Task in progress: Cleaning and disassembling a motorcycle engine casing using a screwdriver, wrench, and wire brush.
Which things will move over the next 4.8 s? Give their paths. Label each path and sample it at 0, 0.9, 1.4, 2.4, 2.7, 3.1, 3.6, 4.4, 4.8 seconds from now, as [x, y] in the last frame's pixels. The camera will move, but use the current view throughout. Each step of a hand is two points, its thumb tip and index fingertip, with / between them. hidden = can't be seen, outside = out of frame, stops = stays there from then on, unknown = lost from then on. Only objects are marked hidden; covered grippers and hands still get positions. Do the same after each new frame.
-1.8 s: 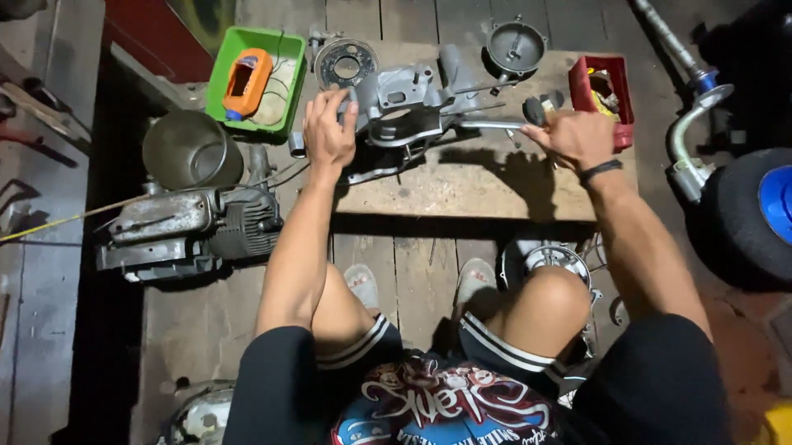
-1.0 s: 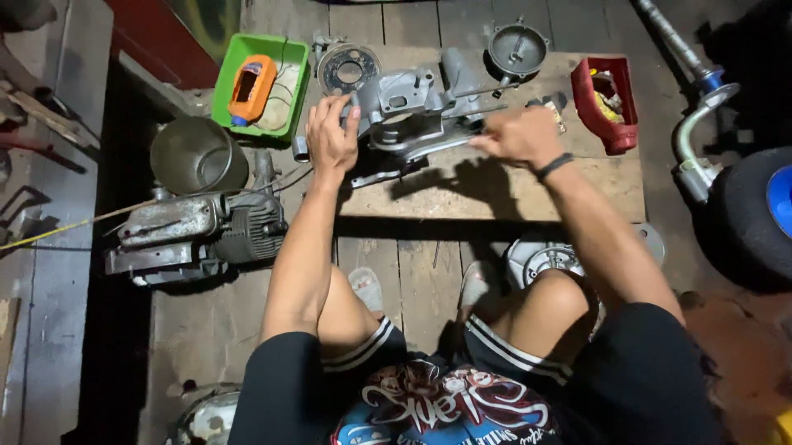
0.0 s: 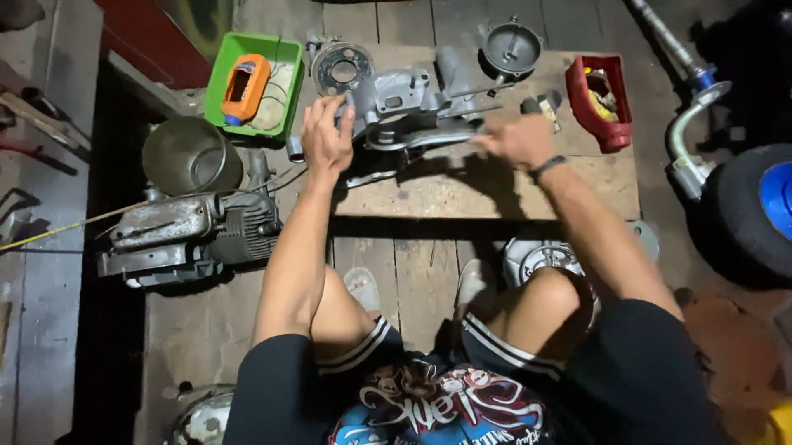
grey aluminium engine casing: [398, 116] [395, 114] [401, 118] [401, 118] [390, 111] [403, 115] [380, 125] [444, 155] [475, 137]
wire brush with red handle: [455, 136] [536, 118] [489, 148] [551, 90] [624, 82] [653, 102] [653, 89] [615, 78] [691, 80]
left hand: [352, 108]/[346, 98] [345, 104]/[342, 90] [280, 116]/[279, 104] [352, 105]/[314, 73] [405, 120]/[429, 32] [395, 101]/[441, 43] [348, 112]/[363, 11] [376, 207]/[348, 144] [380, 183]/[365, 142]
right hand: [475, 141]/[498, 140] [559, 127]/[583, 139] [516, 160]/[532, 167] [578, 117]/[540, 125] [627, 118]/[583, 111] [666, 139]/[606, 132] [608, 112]/[600, 113] [590, 95]/[573, 106] [648, 107]/[619, 126]

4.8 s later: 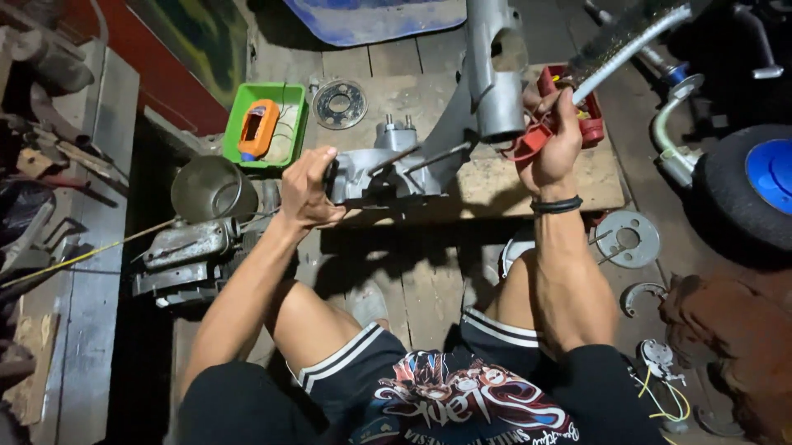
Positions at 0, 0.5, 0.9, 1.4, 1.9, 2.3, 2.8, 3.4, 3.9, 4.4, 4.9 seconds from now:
grey aluminium engine casing: [436, 142] [415, 148] [397, 170] [368, 163] [376, 163] [363, 164] [341, 161] [322, 162] [320, 157] [310, 144] [320, 153]
wire brush with red handle: [600, 64] [567, 64] [541, 73] [486, 43] [491, 43] [468, 37] [431, 32] [401, 61] [394, 101] [364, 78] [409, 46]
left hand: [353, 190]/[331, 152] [333, 197]/[304, 156] [309, 215]/[296, 187] [308, 215]/[268, 185] [307, 210]/[272, 181] [305, 215]/[267, 185] [300, 222]/[256, 186] [293, 225]/[251, 186] [292, 220]/[250, 182] [287, 210]/[249, 180] [290, 215]/[250, 182]
right hand: [572, 94]/[550, 113] [534, 97]/[515, 117] [466, 126]/[462, 126] [426, 92]/[432, 116] [433, 92]/[437, 112] [412, 93]/[420, 117] [372, 87]/[390, 115] [367, 111]/[355, 93] [396, 122]/[395, 130] [390, 100]/[385, 120] [423, 77]/[406, 102]

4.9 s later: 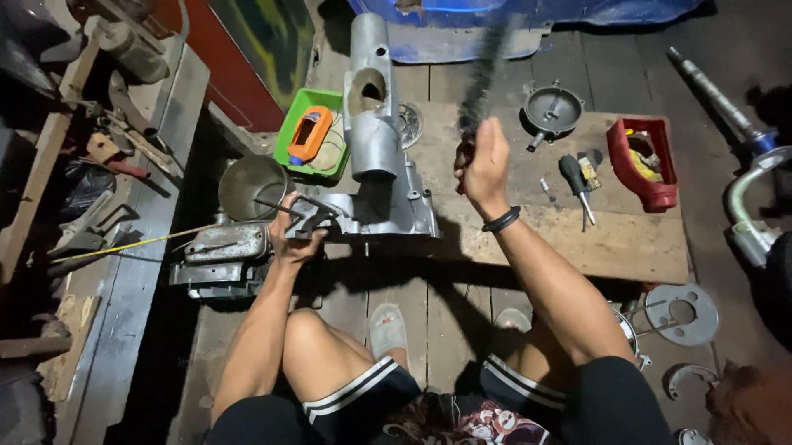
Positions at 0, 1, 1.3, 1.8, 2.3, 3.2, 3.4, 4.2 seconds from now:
grey aluminium engine casing: [369, 173] [397, 193] [397, 192] [393, 184] [379, 175] [371, 180] [374, 179] [381, 165]
wire brush with red handle: [480, 89] [541, 74] [495, 103] [575, 107] [580, 118] [481, 188] [465, 190] [470, 133]
left hand: [331, 234]/[298, 195] [341, 239]/[313, 197] [337, 240]/[310, 193] [336, 226]/[304, 185] [329, 221]/[296, 183] [327, 225]/[298, 185] [330, 221]/[295, 179] [327, 220]/[306, 168]
right hand: [490, 122]/[467, 143] [543, 111]/[509, 116] [502, 136]/[492, 150] [541, 153]/[551, 138] [563, 161]/[558, 146] [501, 170]/[513, 169] [484, 168]/[498, 168] [443, 147]/[432, 135]

